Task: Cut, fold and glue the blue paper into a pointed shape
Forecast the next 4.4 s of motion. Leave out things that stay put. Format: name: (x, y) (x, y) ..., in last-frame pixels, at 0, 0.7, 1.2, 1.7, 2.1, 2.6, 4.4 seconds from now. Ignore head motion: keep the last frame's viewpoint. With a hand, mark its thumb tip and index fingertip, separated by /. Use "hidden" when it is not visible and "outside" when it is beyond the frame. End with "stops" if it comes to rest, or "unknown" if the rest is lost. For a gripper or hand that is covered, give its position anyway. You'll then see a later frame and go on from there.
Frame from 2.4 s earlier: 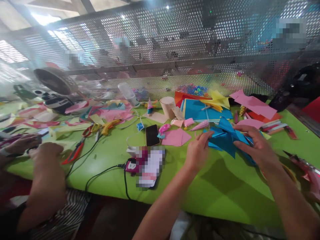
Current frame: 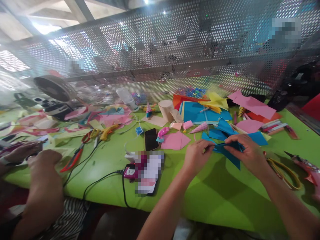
folded blue paper star: (225, 149) (227, 152) (226, 153) (225, 154) (224, 152) (223, 141) (220, 141)
left hand: (212, 147)/(216, 147) (211, 147)/(214, 147) (214, 148)/(217, 149) (215, 150)/(218, 152) (216, 149)/(216, 150) (207, 139)/(209, 141) (208, 140)/(210, 140)
right hand: (225, 146)/(226, 143) (225, 145)/(227, 145) (223, 148)/(222, 144) (222, 149)/(220, 144) (222, 149)/(220, 143) (238, 141)/(238, 132) (228, 144)/(227, 135)

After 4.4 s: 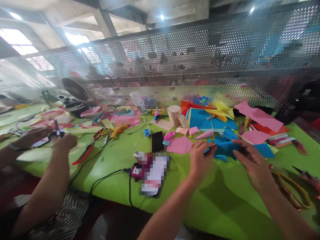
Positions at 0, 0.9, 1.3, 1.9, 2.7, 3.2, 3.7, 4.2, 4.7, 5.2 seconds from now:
left hand: (215, 147)/(217, 146) (217, 149)/(219, 147) (212, 146)/(215, 144) (218, 150)/(221, 147) (222, 153)/(225, 153) (214, 148)/(217, 146) (214, 147)/(215, 145) (216, 148)/(218, 145) (218, 151)/(221, 147) (219, 152)/(221, 148)
right hand: (235, 152)/(233, 143) (226, 154)/(226, 146) unknown

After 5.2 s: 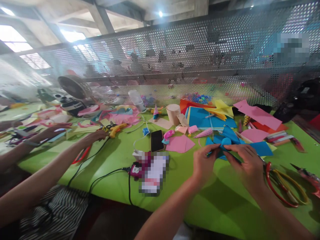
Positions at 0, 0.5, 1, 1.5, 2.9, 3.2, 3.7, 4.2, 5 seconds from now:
folded blue paper star: (225, 145) (224, 150) (224, 154) (224, 151) (224, 151) (224, 150) (225, 154) (226, 158) (224, 154)
left hand: (218, 150)/(221, 146) (219, 151)/(222, 147) (221, 151)/(223, 149) (216, 144)/(217, 145) (222, 151)/(220, 150) (222, 152)/(218, 157) (225, 158)/(222, 159) (223, 162)/(219, 164) (223, 152)/(224, 150)
right hand: (226, 152)/(224, 149) (227, 151)/(226, 151) (229, 150)/(230, 150) (237, 150)/(231, 147) (227, 153)/(227, 153) (229, 153)/(229, 151) (226, 153)/(227, 152) (225, 154)/(226, 155) (225, 154)/(226, 155)

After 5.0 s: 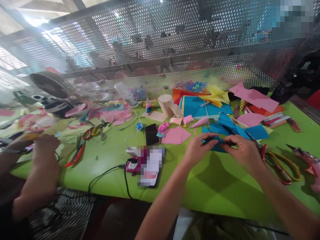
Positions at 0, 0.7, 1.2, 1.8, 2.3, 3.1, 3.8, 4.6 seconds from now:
folded blue paper star: (219, 142) (212, 136) (217, 140) (217, 138) (219, 145) (223, 145) (224, 141) (218, 135)
left hand: (218, 140)/(219, 137) (199, 127)/(198, 132) (214, 136)/(211, 138) (213, 136)/(210, 140) (216, 141)/(216, 143) (214, 141)/(212, 143) (216, 139)/(215, 138) (221, 143)/(215, 136)
right hand: (221, 142)/(221, 143) (228, 135)/(228, 141) (223, 138)/(223, 142) (224, 139)/(224, 142) (222, 141)/(222, 141) (228, 137)/(228, 138) (230, 136)/(231, 136) (224, 139)/(226, 141)

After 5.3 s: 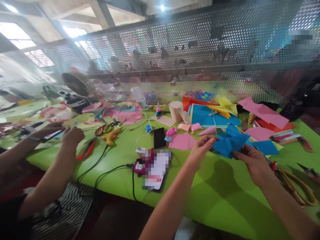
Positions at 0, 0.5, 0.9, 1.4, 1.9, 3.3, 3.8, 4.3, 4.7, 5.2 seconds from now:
folded blue paper star: (229, 142) (229, 141) (230, 141) (232, 145) (237, 155) (230, 148) (226, 141) (221, 135) (226, 141) (233, 153)
left hand: (219, 141)/(219, 142) (227, 147)/(223, 149) (229, 151)/(222, 155) (223, 157)/(219, 159) (227, 157)/(224, 162) (227, 152)/(222, 157) unknown
right hand: (231, 151)/(235, 150) (231, 150)/(233, 153) (227, 152)/(229, 153) (245, 143)/(247, 137) (234, 149)/(238, 150) (231, 152)/(233, 150) unknown

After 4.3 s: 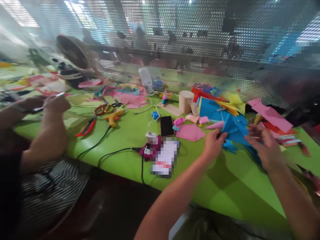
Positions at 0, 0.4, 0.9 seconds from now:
folded blue paper star: (235, 131) (238, 136) (245, 149)
left hand: (227, 134)/(222, 139) (232, 136)/(225, 143) (240, 151)/(232, 154)
right hand: (245, 136)/(249, 127) (243, 142)/(244, 144) (248, 141)/(249, 143)

